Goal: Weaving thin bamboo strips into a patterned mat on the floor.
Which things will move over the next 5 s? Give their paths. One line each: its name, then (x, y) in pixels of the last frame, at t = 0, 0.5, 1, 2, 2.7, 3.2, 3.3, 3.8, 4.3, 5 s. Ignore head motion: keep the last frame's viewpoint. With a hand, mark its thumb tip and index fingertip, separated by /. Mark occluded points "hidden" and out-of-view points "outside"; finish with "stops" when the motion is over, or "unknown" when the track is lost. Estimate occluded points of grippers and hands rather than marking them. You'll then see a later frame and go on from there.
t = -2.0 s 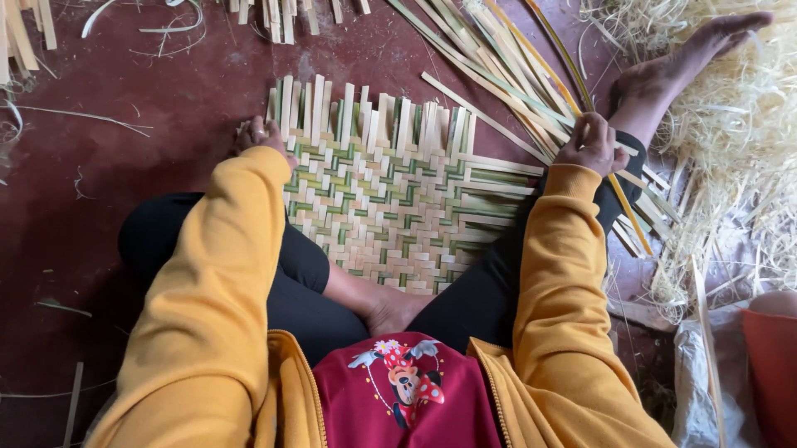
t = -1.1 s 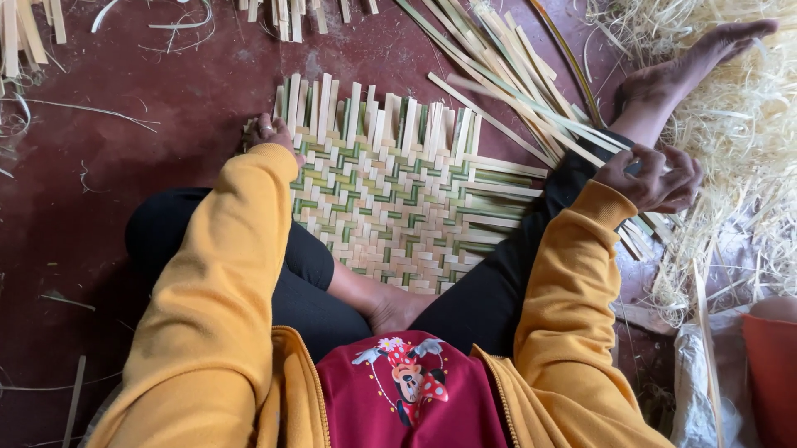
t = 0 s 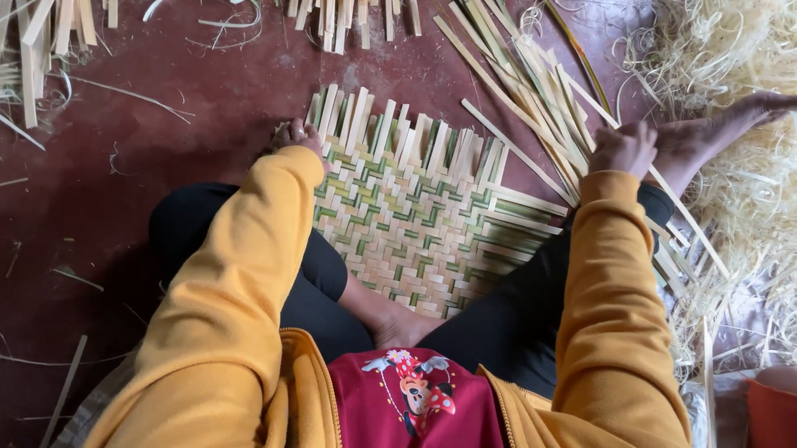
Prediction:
green bamboo strip: hidden (591, 71) (522, 135) (404, 100) (371, 85) (395, 107) (414, 95) (408, 115) (405, 113) (444, 150)
left hand: (325, 168)/(308, 127) (371, 107)/(376, 88) (329, 119)/(327, 118) (248, 23)/(258, 22) (348, 93)/(346, 88) (370, 124)/(365, 121) (374, 128)/(377, 123) (383, 140)/(383, 131) (391, 138)/(401, 118) (353, 154)/(390, 134)
right hand: (604, 140)/(594, 137) (491, 90)/(516, 73) (530, 132)/(549, 128) (437, 123)/(431, 122) (366, 93)/(367, 87) (383, 116)/(386, 109) (404, 114)/(401, 90) (400, 128)/(395, 115) (401, 129)/(400, 119) (431, 149)/(439, 145)

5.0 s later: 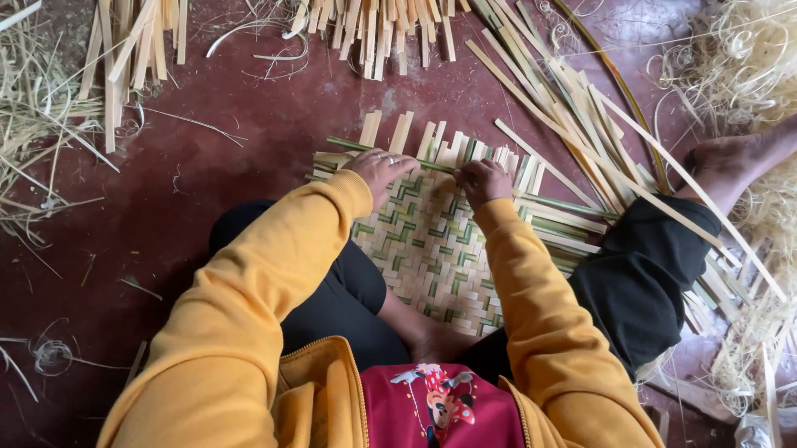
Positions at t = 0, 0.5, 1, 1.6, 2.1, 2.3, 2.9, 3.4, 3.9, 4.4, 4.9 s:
green bamboo strip: (467, 175) (465, 177) (474, 178) (467, 182) (474, 178) (468, 172) (484, 190) (473, 213) (474, 126) (469, 183) (464, 184)
left hand: (377, 184)/(412, 163) (386, 179)/(416, 148) (371, 170)/(368, 147) (371, 163)/(365, 150) (372, 163)/(366, 149) (371, 153)/(368, 134) (426, 175)/(438, 161) (427, 177)/(433, 177) (420, 170)/(426, 167) (417, 171)/(442, 140) (419, 175)/(438, 145)
right hand: (455, 174)/(462, 170) (449, 173)/(459, 170) (395, 175)/(400, 154) (390, 180)/(399, 156) (406, 201)/(396, 163) (429, 218)/(425, 192) (465, 217)/(475, 195) (439, 148)/(441, 141) (430, 176)/(435, 173) (459, 188)/(463, 172) (452, 205)/(452, 178)

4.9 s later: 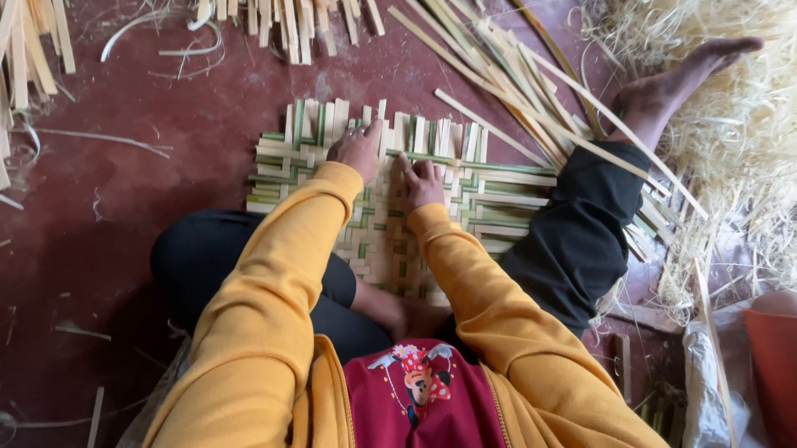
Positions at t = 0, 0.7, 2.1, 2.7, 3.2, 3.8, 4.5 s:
green bamboo strip: (411, 157) (429, 172) (416, 151) (411, 156) (405, 159) (425, 168) (423, 153)
left hand: (365, 155)/(378, 121) (400, 162)/(404, 160) (394, 157)/(394, 151) (381, 158)/(394, 136) (402, 157)/(413, 139) (423, 164)/(427, 165) (420, 161)/(427, 156)
right hand: (403, 179)/(397, 152) (428, 158)/(430, 144) (410, 158)/(409, 140) (429, 163)/(416, 155) (449, 191)/(456, 175) (437, 129)/(443, 100) (438, 155)/(437, 155)

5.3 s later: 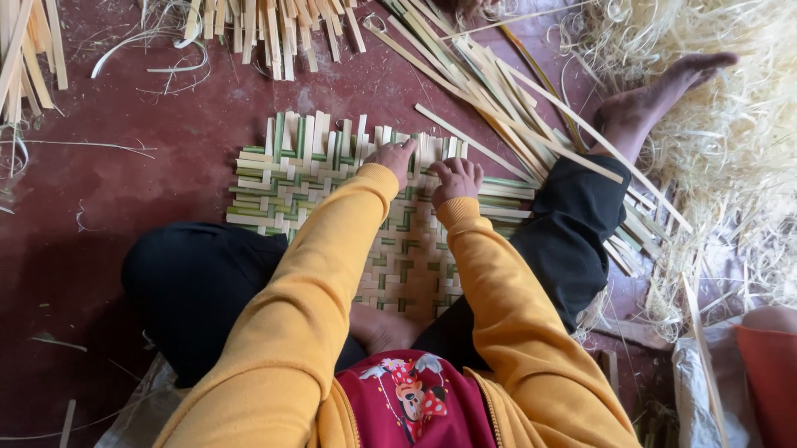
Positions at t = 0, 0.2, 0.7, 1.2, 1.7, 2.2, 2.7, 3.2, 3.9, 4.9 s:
green bamboo strip: (392, 169) (386, 164) (410, 163) (405, 158) (394, 157) (399, 162) (393, 152) (383, 157) (381, 163) (379, 163)
left hand: (394, 174)/(408, 153) (406, 160)/(413, 143) (438, 170)/(445, 173) (441, 160)/(444, 155) (420, 165)/(442, 129) (445, 165)/(461, 147) (458, 170)/(461, 178) (454, 168)/(457, 166) (423, 184)/(444, 153) (392, 198)/(415, 159)
right hand: (446, 191)/(431, 171) (458, 190)/(460, 164) (463, 152)/(467, 123) (462, 152)/(459, 151) (472, 160)/(477, 162) (483, 175)/(485, 177) (528, 142)/(528, 134) (460, 171)/(466, 166) (456, 182)/(456, 156) (442, 181)/(451, 168)

